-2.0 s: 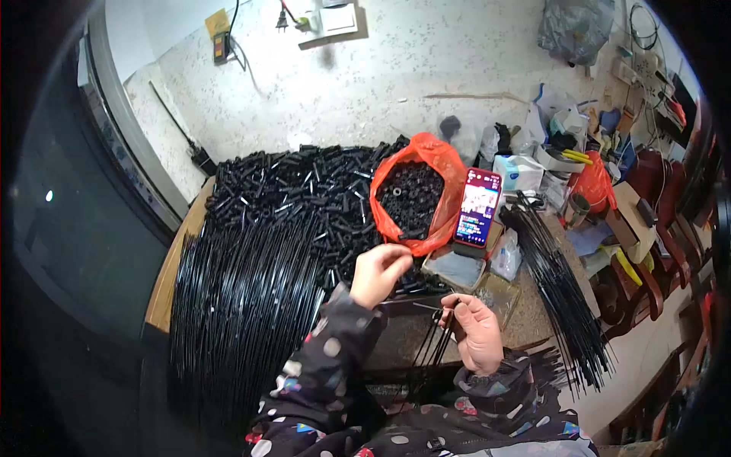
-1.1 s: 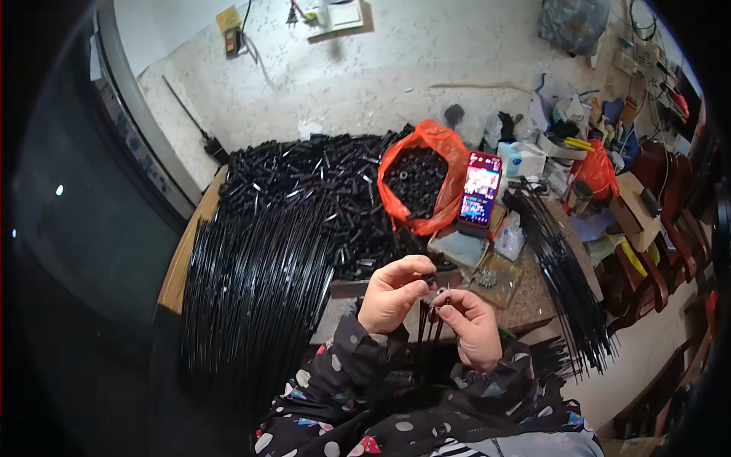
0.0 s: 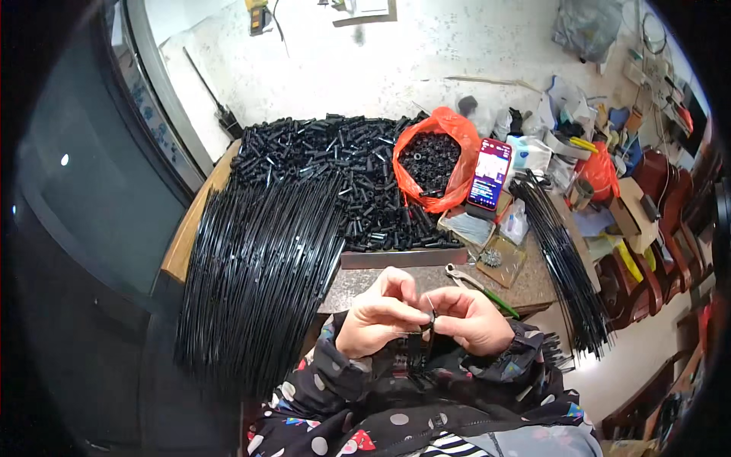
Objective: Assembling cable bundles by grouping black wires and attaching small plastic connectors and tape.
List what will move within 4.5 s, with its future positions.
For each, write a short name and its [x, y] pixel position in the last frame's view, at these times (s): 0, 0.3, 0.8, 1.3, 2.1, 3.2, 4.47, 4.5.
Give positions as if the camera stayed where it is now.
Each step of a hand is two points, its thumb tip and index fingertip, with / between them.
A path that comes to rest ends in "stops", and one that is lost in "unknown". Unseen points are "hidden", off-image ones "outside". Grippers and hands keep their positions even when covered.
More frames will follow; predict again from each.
bundle of black ribs: [420, 348] [437, 315] [437, 336] [422, 341] [397, 340] [375, 319] [391, 316] [394, 314]
black plastic ring connector: [427, 320] [459, 293] [449, 303] [426, 316] [391, 320] hidden [390, 300] [391, 298]
green-handled pincers: [477, 288] [477, 288] [477, 288] [477, 288] [477, 288] [438, 309] [443, 345] [445, 345]
left hand: [425, 343]/[429, 330] [432, 317]/[422, 303] [446, 328]/[438, 312] [439, 333]/[442, 317] [394, 345]/[406, 322] [368, 289]/[396, 266] [444, 347]/[425, 285] [446, 345]/[426, 284]
right hand: [444, 337]/[429, 319] [469, 317]/[457, 299] [463, 322]/[460, 306] [437, 335]/[448, 306] [422, 346]/[429, 336] [498, 340]/[492, 327] [472, 393]/[457, 389] [472, 396]/[455, 388]

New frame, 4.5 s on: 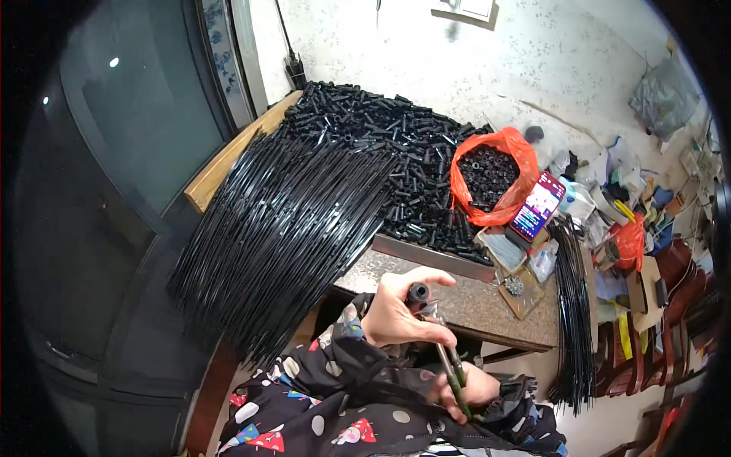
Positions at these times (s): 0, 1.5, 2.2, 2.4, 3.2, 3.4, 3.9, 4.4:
bundle of black ribs: [416, 310] [383, 315] [383, 318] [379, 321] [398, 328] [424, 337] [452, 365] [432, 333]
black plastic ring connector: [418, 292] [380, 311] [381, 313] [377, 316] [395, 323] [424, 332] [450, 362] [432, 326]
green-handled pincers: [448, 354] [492, 291] [479, 291] [479, 292] [561, 266] [552, 273] [565, 345] [546, 319]
left hand: [456, 354]/[454, 290] [416, 344]/[414, 304] [415, 346]/[413, 316] [412, 348]/[412, 319] [423, 354]/[426, 335] [456, 362]/[466, 322] [483, 390]/[493, 324] [473, 358]/[474, 303]
right hand: [455, 411]/[442, 398] [509, 322]/[510, 311] [501, 320]/[502, 313] [503, 322]/[503, 312] [525, 300]/[534, 294] [515, 311]/[525, 299] [494, 344]/[515, 334] [469, 344]/[485, 334]

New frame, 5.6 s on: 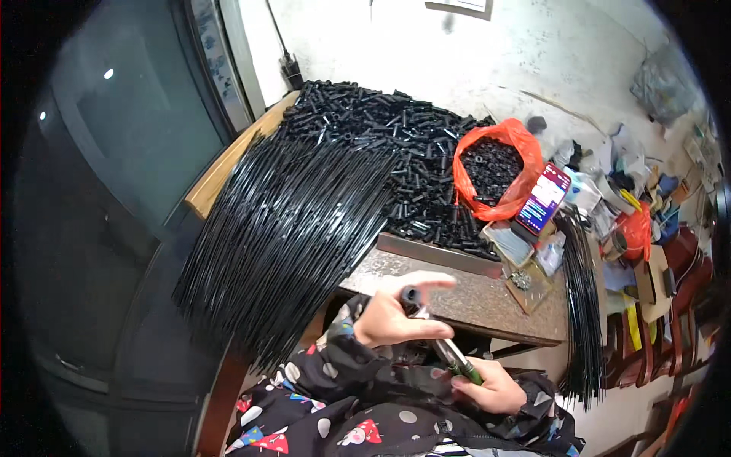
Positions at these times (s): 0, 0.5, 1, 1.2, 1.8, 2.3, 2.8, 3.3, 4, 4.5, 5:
bundle of black ribs: [410, 305] [416, 306] [404, 308] [405, 309] [370, 300] [319, 279] [612, 237] [577, 272] hidden hidden hidden
black plastic ring connector: [410, 296] [416, 299] [403, 300] [405, 302] [370, 295] [318, 275] hidden hidden hidden hidden hidden
green-handled pincers: [448, 346] [463, 340] [450, 345] [458, 343] [459, 291] [458, 294] [477, 305] stops
left hand: [454, 341]/[454, 287] [458, 318]/[450, 301] [453, 317]/[450, 297] [462, 331]/[453, 306] [409, 301]/[405, 272] [324, 298]/[347, 252] [299, 260]/[328, 211] [319, 275]/[327, 277] [297, 307]/[302, 303] [303, 281]/[301, 275] [267, 252]/[257, 239]
right hand: [466, 391]/[453, 372] [487, 380]/[476, 354] [460, 384]/[454, 349] [464, 376]/[461, 344] [469, 333]/[480, 318] [461, 336]/[477, 315] [602, 323]/[617, 305] [575, 331]/[585, 318] [527, 319]/[537, 308] [533, 313]/[534, 288] [534, 315]/[536, 287]

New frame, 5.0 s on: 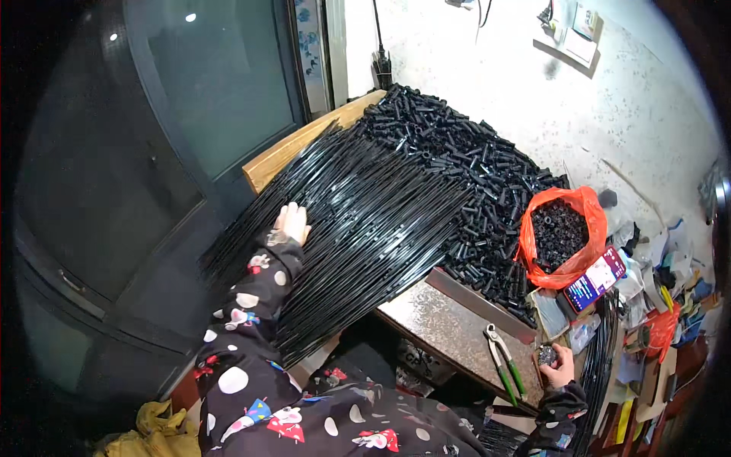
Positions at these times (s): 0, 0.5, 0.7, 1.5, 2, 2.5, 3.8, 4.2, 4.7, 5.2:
green-handled pincers: [503, 361] [503, 361] [505, 351] [493, 342] [506, 347] [526, 370] stops
bundle of black ribs: hidden hidden [307, 185] [338, 102] [484, 45] [495, 137] [518, 230] [530, 247] [503, 238] [518, 240]
left hand: [314, 237]/[308, 221] [308, 232]/[300, 222] [305, 226]/[297, 209] [299, 165]/[294, 169] [478, 111]/[468, 133] [513, 254]/[503, 244] [487, 268]/[497, 280] [466, 216]/[469, 231] [338, 198]/[337, 205] [528, 301]/[537, 298]
right hand: [547, 380]/[559, 355] [538, 387]/[550, 371] [501, 391]/[508, 375] [480, 380]/[487, 367] [496, 387]/[503, 373] [469, 365]/[497, 337] [465, 349]/[459, 348] [480, 354]/[475, 347] [466, 361]/[460, 352] [469, 364]/[466, 354]

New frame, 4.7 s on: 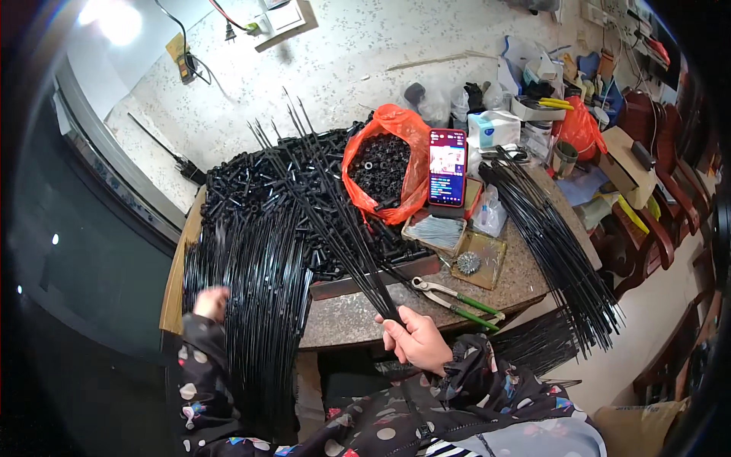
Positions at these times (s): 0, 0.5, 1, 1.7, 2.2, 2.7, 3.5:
bundle of black ribs: [340, 228] [353, 219] [405, 289] [415, 301] [413, 323] [410, 318] [393, 299]
left hand: [237, 297]/[242, 302] [388, 257]/[400, 245] [433, 357]/[441, 348] [428, 359]/[446, 342] [433, 362]/[441, 351] [439, 363]/[445, 350] [424, 346]/[435, 320]
right hand: [399, 334]/[391, 331] [415, 330]/[408, 324] [425, 246]/[394, 283] [445, 263]/[432, 281] [433, 270]/[434, 269] [430, 283]/[427, 286] [408, 343]/[402, 333]

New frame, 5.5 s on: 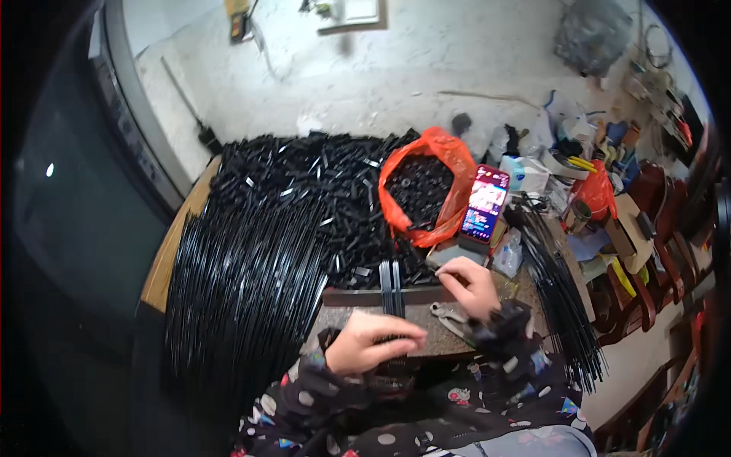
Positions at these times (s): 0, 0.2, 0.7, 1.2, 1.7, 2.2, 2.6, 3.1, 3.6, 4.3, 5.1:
bundle of black ribs: [393, 314] [396, 317] [396, 323] [396, 324] [398, 327] [400, 327] [397, 351] [394, 359] [399, 367] stops
thin silver wire: [434, 271] [431, 320] [436, 325] hidden hidden hidden [393, 429] [385, 440] [386, 444] [387, 450] [400, 445]
left hand: [418, 358]/[428, 347] [427, 343]/[434, 333] [437, 346]/[443, 334] [452, 361]/[458, 344] [441, 365]/[449, 351] [423, 370]/[419, 326] [410, 389]/[415, 351] [411, 403]/[411, 360] [413, 414]/[414, 365] [412, 415]/[415, 366] [412, 406]/[416, 362]
right hand: [455, 293]/[452, 286] [462, 347]/[450, 330] [470, 353]/[456, 338] [469, 357]/[450, 343] [453, 361]/[429, 343] [447, 390]/[422, 380] [458, 273]/[459, 271] [443, 290]/[443, 291] [436, 306]/[428, 299] [434, 310]/[425, 304] [432, 299]/[434, 291]

